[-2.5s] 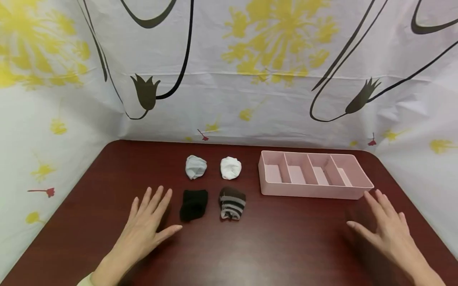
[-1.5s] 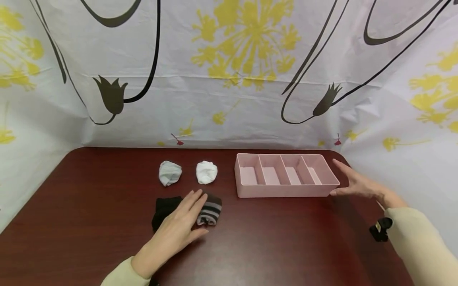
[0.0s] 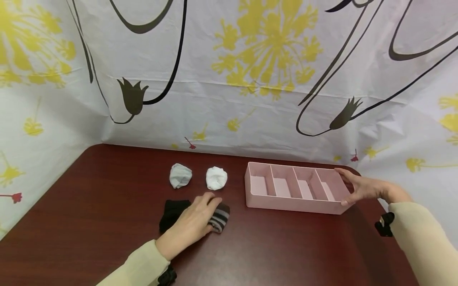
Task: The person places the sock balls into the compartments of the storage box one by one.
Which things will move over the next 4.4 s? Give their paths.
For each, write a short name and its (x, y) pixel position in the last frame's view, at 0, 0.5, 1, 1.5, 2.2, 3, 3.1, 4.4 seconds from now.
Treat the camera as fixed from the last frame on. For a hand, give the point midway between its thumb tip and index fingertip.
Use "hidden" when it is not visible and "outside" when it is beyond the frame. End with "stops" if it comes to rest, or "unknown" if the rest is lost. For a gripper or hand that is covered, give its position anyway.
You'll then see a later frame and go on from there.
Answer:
brown and gray striped sock ball: (219, 218) (220, 218) (251, 184) (264, 178) (267, 185) (263, 187) (263, 187) (252, 178)
left hand: (220, 214) (220, 212) (253, 179) (265, 173) (268, 179) (265, 187) (266, 188) (181, 204)

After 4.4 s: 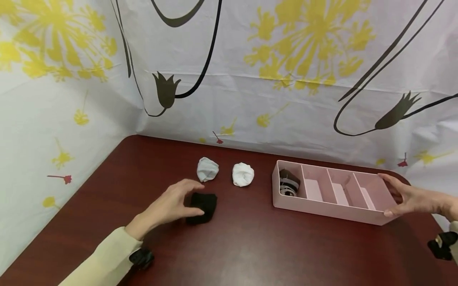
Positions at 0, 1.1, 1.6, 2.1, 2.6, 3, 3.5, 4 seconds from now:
black sock ball: (203, 207) (206, 207) (254, 192) (301, 178) (318, 181) (320, 185) (318, 190) (318, 192)
left hand: (208, 200) (209, 202) (257, 187) (302, 173) (319, 175) (323, 178) (318, 184) (322, 193)

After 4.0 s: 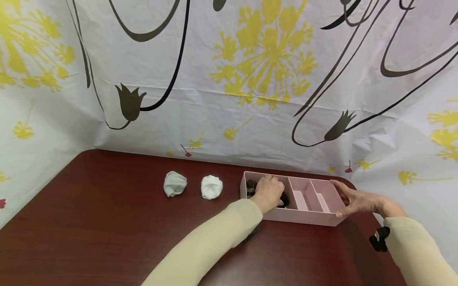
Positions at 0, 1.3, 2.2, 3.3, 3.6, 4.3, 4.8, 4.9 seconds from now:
white sock ball: (211, 187) (211, 187) (215, 188) (285, 179) (300, 186) (307, 196) (305, 199) (305, 200)
left hand: (286, 199) (221, 183) (219, 183) (288, 174) (301, 181) (307, 189) (306, 192) (305, 193)

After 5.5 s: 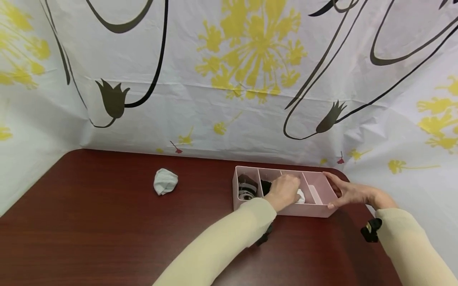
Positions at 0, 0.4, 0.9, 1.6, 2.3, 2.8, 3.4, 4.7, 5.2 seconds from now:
light gray sock ball: (165, 181) (165, 181) (165, 181) (165, 181) (166, 182) (172, 179) (218, 170) (317, 181) (319, 184)
left hand: (302, 194) (288, 185) (225, 172) (175, 174) (172, 180) (178, 176) (223, 168) (318, 180) (320, 180)

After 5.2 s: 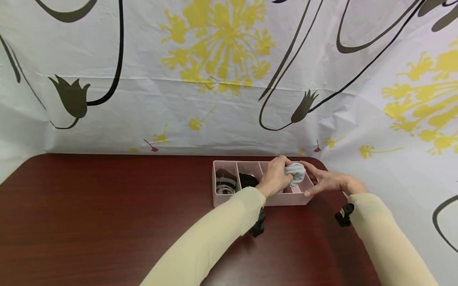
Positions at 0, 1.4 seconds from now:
light gray sock ball: (295, 173) (301, 186)
left hand: (296, 170) (301, 186)

